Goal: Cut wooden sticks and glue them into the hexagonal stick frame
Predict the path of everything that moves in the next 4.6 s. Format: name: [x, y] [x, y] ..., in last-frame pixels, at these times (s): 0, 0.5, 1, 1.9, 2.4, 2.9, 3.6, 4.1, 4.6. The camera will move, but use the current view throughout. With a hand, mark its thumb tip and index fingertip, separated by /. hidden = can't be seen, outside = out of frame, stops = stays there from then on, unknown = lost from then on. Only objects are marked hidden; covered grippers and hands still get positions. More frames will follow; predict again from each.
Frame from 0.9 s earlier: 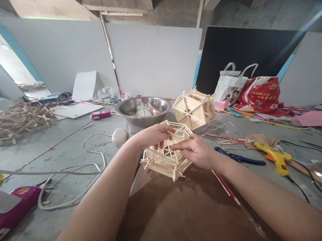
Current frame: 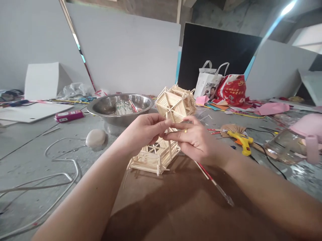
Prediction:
yellow hot glue gun: [242, 141] [238, 138] [227, 140] [198, 145] [202, 131] [203, 134] [212, 124] [249, 103] [225, 110]
thin wooden stick: [169, 134] [146, 118] [147, 127] [149, 136] [171, 131] [170, 122] [147, 148] [187, 239] [168, 184]
left hand: [172, 123]/[166, 133] [148, 109]/[150, 118] [145, 116]/[148, 112] [150, 123]/[150, 125] [166, 132]/[173, 128] [168, 130]/[170, 131] [155, 123]/[157, 125] [230, 202]/[239, 212] unknown
right hand: [179, 141]/[159, 140] [233, 135]/[236, 139] unknown

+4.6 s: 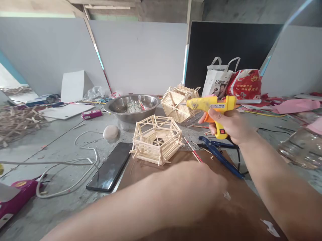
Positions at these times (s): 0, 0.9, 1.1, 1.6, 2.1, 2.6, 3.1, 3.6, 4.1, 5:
yellow hot glue gun: [214, 107] [190, 135] [190, 136] [189, 137] [190, 137] [190, 138] [188, 138] [187, 138] stops
thin wooden stick: [163, 170] [153, 131] [155, 133] [157, 135] [158, 136] [158, 136] [159, 138] [159, 138] [159, 140] [160, 141]
right hand: [210, 111]/[206, 117] [189, 139]/[191, 151] [189, 141]/[193, 153] [187, 144]/[193, 153] [187, 144]/[193, 153] [188, 144]/[190, 154] [186, 144]/[188, 156] [185, 144]/[188, 155] [185, 144]/[188, 156] [186, 147]/[189, 156]

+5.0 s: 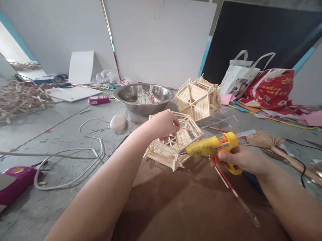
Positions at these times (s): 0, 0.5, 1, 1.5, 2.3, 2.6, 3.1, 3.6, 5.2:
yellow hot glue gun: [217, 146] [218, 145] [217, 146] [220, 143] [217, 146] [216, 146] [218, 143] [227, 137] hidden
left hand: [175, 132]/[179, 131] [174, 133]/[179, 132] [175, 133]/[178, 132] [174, 133]/[178, 132] [175, 133]/[178, 132] [175, 133]/[179, 132] [176, 132]/[177, 131] [176, 127]/[178, 126] [156, 102]/[158, 110]
right hand: [217, 155]/[215, 165] [218, 153]/[215, 164] [218, 154]/[211, 162] [220, 151]/[214, 161] [218, 156]/[207, 159] [215, 156]/[208, 160] [218, 152]/[212, 158] [229, 143]/[222, 150] unknown

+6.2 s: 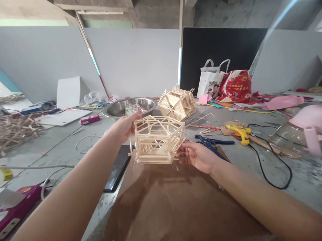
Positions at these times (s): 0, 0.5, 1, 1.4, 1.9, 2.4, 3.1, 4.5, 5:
open hexagonal stick frame: [157, 140] [167, 165] [168, 164] [168, 164] [168, 164] [168, 164] [168, 164] [168, 164] [163, 159]
short wooden stick offcut: hidden hidden hidden hidden [192, 184] [191, 185] [194, 186] [193, 195] [195, 195]
left hand: [140, 113]/[142, 118] [139, 144]/[143, 143] [124, 165]/[128, 156] [135, 167]/[138, 160] [137, 227]/[142, 217] [178, 230]/[188, 221] [194, 230]/[189, 198] [190, 206]/[187, 209] [149, 143]/[154, 138]
right hand: [181, 145]/[179, 146] [197, 174]/[194, 171] [193, 188]/[192, 187] [197, 188]/[196, 189] [195, 187]/[195, 185] [195, 189]/[195, 189] [201, 188]/[202, 191] [197, 195]/[192, 197] [203, 166]/[199, 166]

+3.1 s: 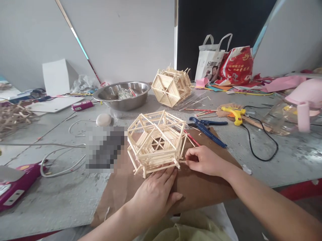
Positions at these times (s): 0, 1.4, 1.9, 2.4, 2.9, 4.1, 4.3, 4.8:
open hexagonal stick frame: [156, 143] [156, 143] [154, 139] [152, 141] [151, 141] stops
short wooden stick offcut: [183, 161] [181, 169] stops
left hand: [180, 195]/[177, 172] [174, 176]/[172, 179] [137, 123]/[144, 119] [144, 119]/[153, 118] [145, 122]/[153, 122] [146, 123]/[153, 127] [146, 123]/[154, 125] [147, 123]/[157, 121]
right hand: [189, 163]/[190, 165] [184, 169]/[180, 171] [189, 142]/[186, 142] [162, 121]/[153, 117] [160, 123]/[150, 121] [154, 125]/[148, 121] [154, 126]/[148, 121] [153, 123]/[149, 121]

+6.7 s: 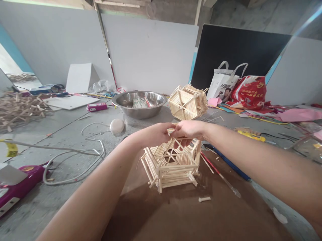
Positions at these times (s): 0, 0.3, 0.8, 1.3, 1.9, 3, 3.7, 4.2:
left hand: [172, 138]/[181, 127] [174, 138]/[183, 127] [175, 136]/[181, 127] [175, 137]/[178, 128] [177, 137]/[178, 129] [174, 138]/[178, 130] [175, 137]/[176, 137] [175, 137]/[176, 137]
right hand: [168, 138]/[174, 141] [170, 136]/[175, 141] [171, 137]/[173, 142] [185, 145]/[190, 146] [189, 157]/[193, 161] [189, 158]/[193, 160] [186, 152]/[195, 159] [185, 154]/[191, 157]

